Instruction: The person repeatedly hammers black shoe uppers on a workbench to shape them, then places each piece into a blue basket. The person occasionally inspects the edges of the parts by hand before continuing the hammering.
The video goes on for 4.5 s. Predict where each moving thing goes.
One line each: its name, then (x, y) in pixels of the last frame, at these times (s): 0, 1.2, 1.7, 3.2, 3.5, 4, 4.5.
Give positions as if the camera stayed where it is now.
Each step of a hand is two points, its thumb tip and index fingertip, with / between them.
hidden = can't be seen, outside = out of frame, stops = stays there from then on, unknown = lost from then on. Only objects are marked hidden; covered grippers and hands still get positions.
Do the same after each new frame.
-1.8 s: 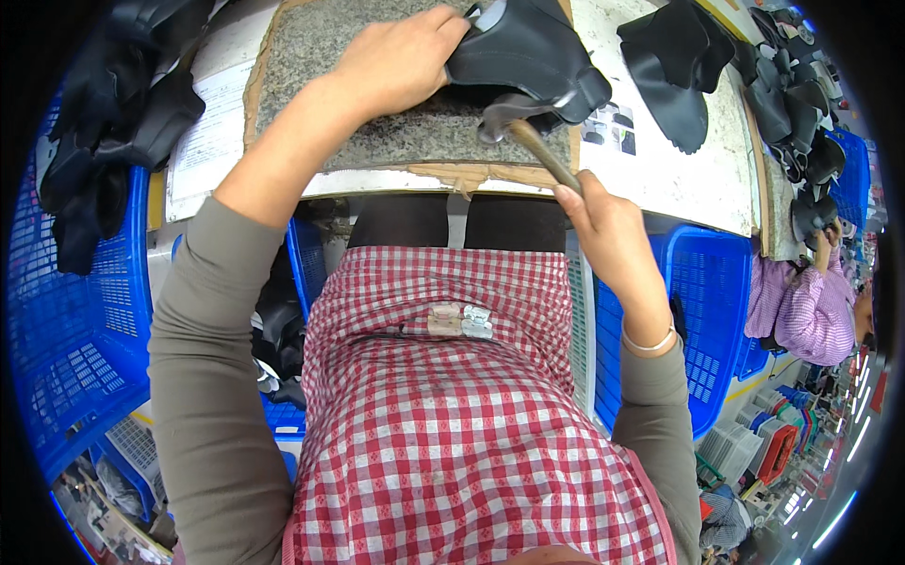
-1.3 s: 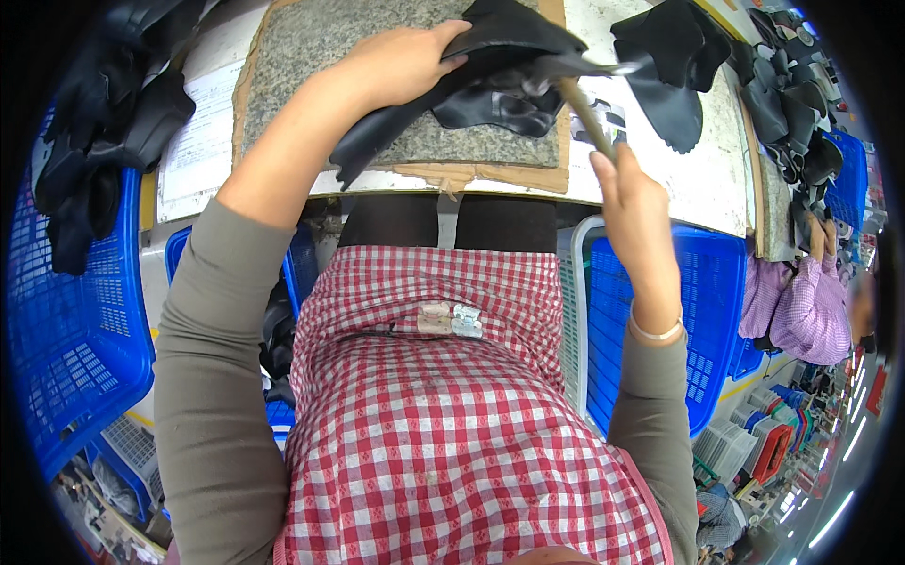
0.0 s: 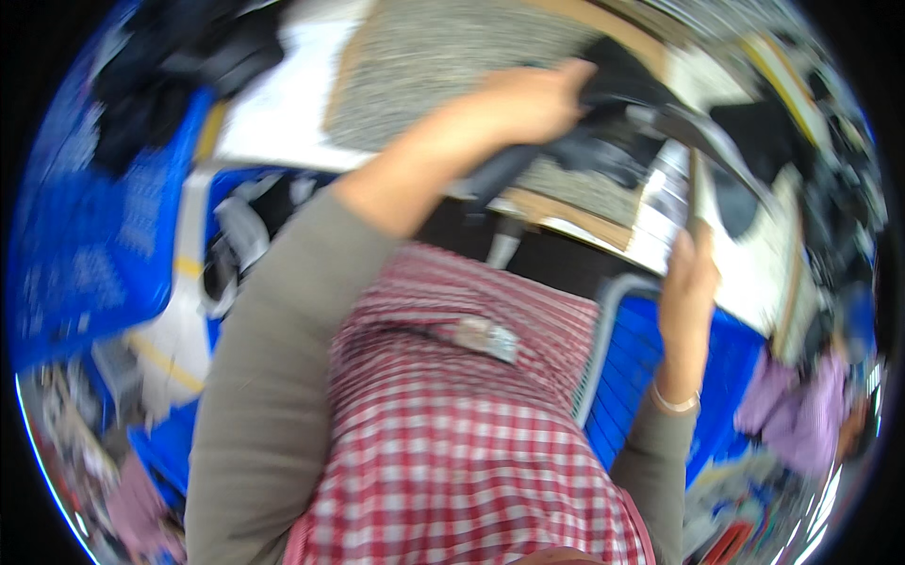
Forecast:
wooden-handled hammer: (699, 172) (510, 222) (543, 214) (611, 143) (604, 144) (593, 158) (717, 169)
black shoe upper: hidden (176, 14) outside (553, 128) (544, 125) (549, 126) (443, 48)
left hand: (586, 108)/(583, 70) (215, 153)/(210, 148) unknown
right hand: (664, 226)/(668, 225) (520, 268)/(549, 274) (549, 261)/(569, 266) (593, 198)/(614, 204) (590, 191)/(609, 195) (592, 205)/(611, 209) (676, 264)/(681, 253)

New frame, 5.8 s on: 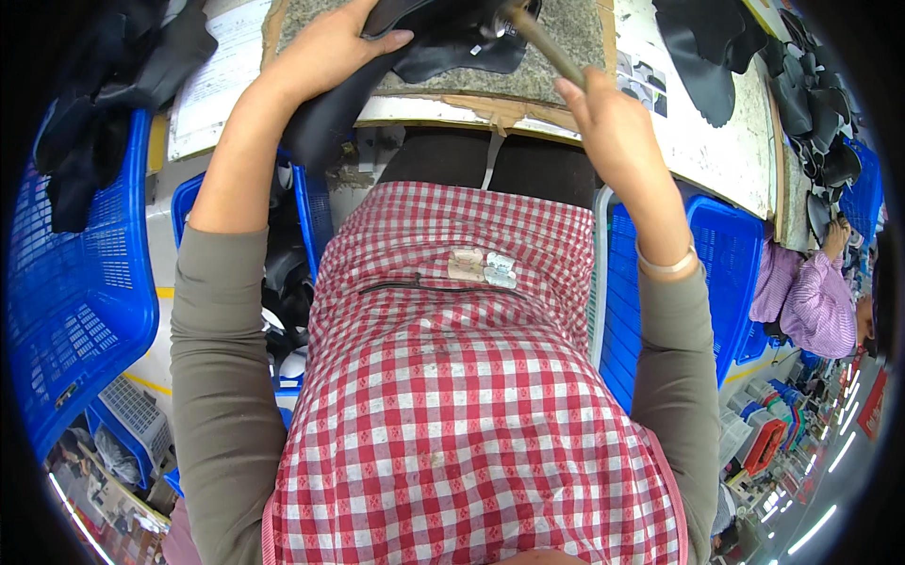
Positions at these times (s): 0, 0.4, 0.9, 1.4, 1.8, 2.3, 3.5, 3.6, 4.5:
wooden-handled hammer: (539, 40) (567, 26) (498, 69) (450, 107) (495, 111) (524, 84) (577, 40) (521, 48) (625, 32)
black shoe upper: (417, 45) (417, 47) (408, 11) (267, 337) hidden hidden hidden hidden hidden
black shoe upper: (167, 62) (167, 62) (167, 62) (167, 62) (161, 59) hidden (505, 25) (518, 15) outside
left hand: (406, 40)/outside (411, 35)/outside (362, 80)/(363, 17) (285, 341)/(278, 333) (200, 64)/(216, 25) unknown
right hand: (556, 80)/(582, 90) (549, 72)/(574, 80) (517, 110)/(534, 124) (471, 154)/(493, 155) (502, 157)/(528, 172) (527, 140)/(539, 141) (559, 81)/(583, 89) (550, 87)/(577, 89) (631, 116)/(635, 120)

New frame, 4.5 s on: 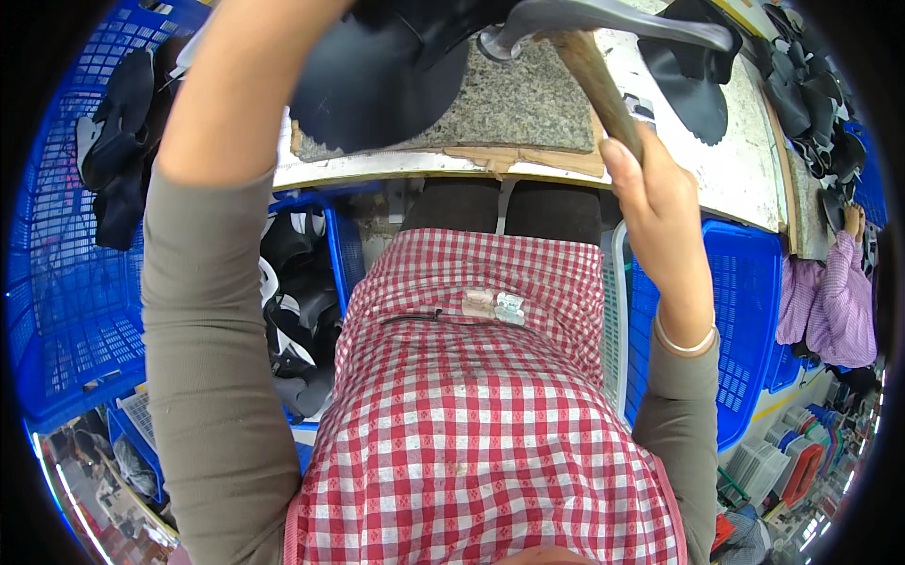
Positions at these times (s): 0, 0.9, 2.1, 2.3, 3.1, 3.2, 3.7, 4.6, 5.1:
wooden-handled hammer: (591, 73) (562, 102) (541, 111) (544, 145) (488, 159) (475, 166) (535, 154) (488, 55) (464, 90)
black shoe upper: (389, 68) (516, 55) (436, 79) (284, 264) hidden hidden hidden hidden hidden
black shoe upper: (200, 96) (200, 96) (200, 96) (200, 96) (178, 54) (175, 47) outside (434, 39) (433, 42)
left hand: outside (496, 54)/(525, 21) (427, 122)/(426, 43) (284, 285)/(247, 221) (174, 98)/(179, 55) (164, 73)/(167, 44) (298, 19)/outside (426, 12)/(430, 3) (419, 13)/(424, 9)
right hand: (605, 156)/(616, 158) (571, 139)/(592, 148) (564, 142)/(580, 148) (565, 184)/(577, 199) (505, 204)/(528, 202) (500, 211)/(522, 208) (550, 202)/(568, 199) (515, 90)/(547, 97) (493, 115)/(526, 112)

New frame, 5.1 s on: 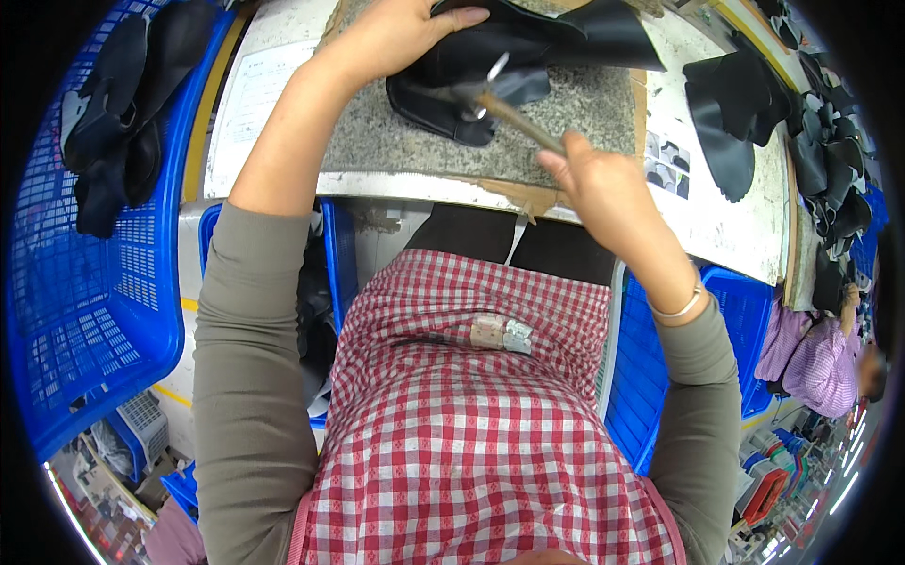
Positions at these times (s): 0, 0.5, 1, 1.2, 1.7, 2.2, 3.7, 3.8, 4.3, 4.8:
wooden-handled hammer: (511, 116) (557, 87) (605, 186) (613, 123) (534, 135) (533, 138) (466, 221) (487, 212) (603, 148) (596, 166)
black shoe upper: (495, 64) (490, 69) outside (322, 17) (447, 64) (468, 97) (288, 356) (273, 360) hidden hidden
left hand: (477, 18)/(480, 11) (463, 33)/(473, 10) unknown
right hand: (539, 152)/(571, 153) (581, 136)/(602, 146) (619, 251)/(624, 230) (625, 200)/(633, 184) (555, 184)/(578, 185) (555, 174)/(581, 177) (497, 263)/(526, 253) (512, 257)/(541, 253) (604, 191)/(607, 209) (594, 198)/(600, 215)

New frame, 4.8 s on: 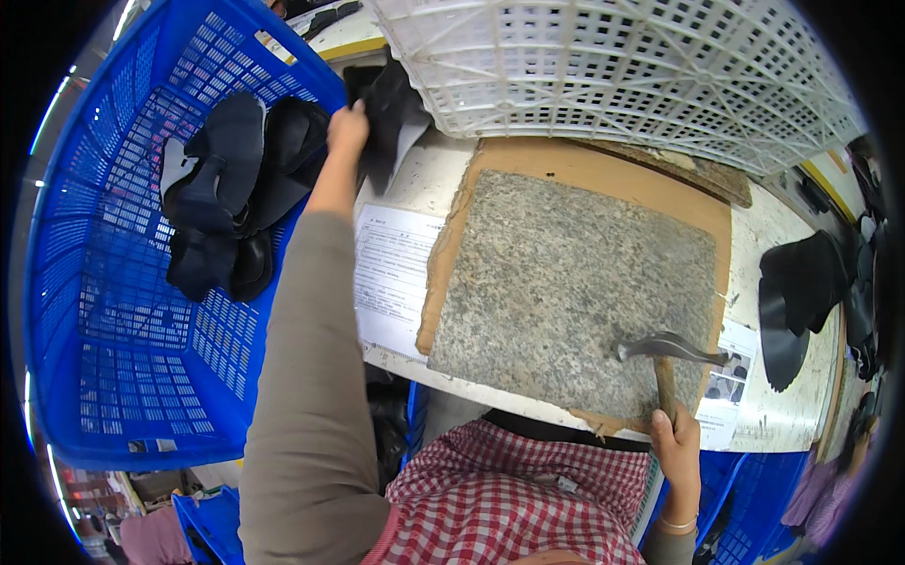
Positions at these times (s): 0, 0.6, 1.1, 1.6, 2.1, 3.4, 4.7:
wooden-handled hammer: (665, 379) (639, 414) (641, 414) (669, 351) (640, 363) (646, 373) (722, 383)
black shoe upper: (387, 116) (517, 238) (583, 303) (573, 316) (572, 321) (659, 352) (472, 298)
left hand: (361, 101)/(353, 109) (494, 256)/(565, 228) (523, 349)/(537, 292) (555, 345)/(551, 288) (554, 357)/(553, 300) (624, 358)/(654, 335) (404, 266)/(397, 235)
right hand: (655, 411)/(658, 421) (626, 451)/(629, 460) (638, 458)/(648, 454) (660, 404)/(675, 403) (649, 404)/(670, 404) (650, 418)/(664, 413) (709, 413)/(720, 407)

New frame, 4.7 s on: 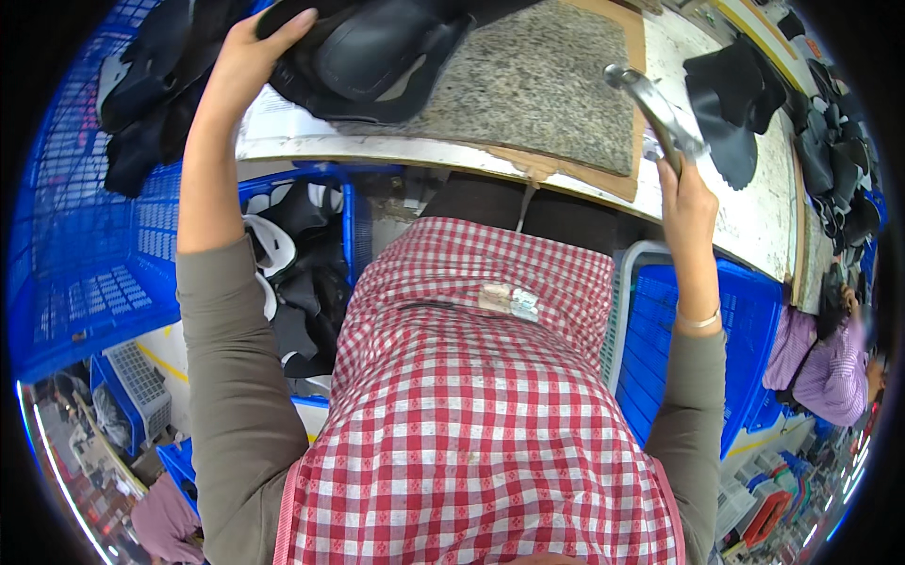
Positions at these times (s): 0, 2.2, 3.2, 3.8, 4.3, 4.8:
wooden-handled hammer: (660, 130) (624, 98) (611, 101) (535, 135) (509, 68) (533, 77)
black shoe upper: (379, 54) (244, 349) hidden hidden hidden (213, 350)
black shoe upper: hidden hidden outside (541, 78) (456, 78) (482, 51)
left hand: (314, 18)/(310, 14) (286, 346)/(278, 343) (288, 49)/(291, 43) (459, 102)/(508, 86) (430, 38)/(425, 29) (429, 57)/(428, 21)
right hand: (656, 161)/(668, 160) (651, 141)/(645, 105) (607, 130)/(613, 118) (539, 154)/(560, 151) (519, 114)/(547, 112) (537, 100)/(555, 91)

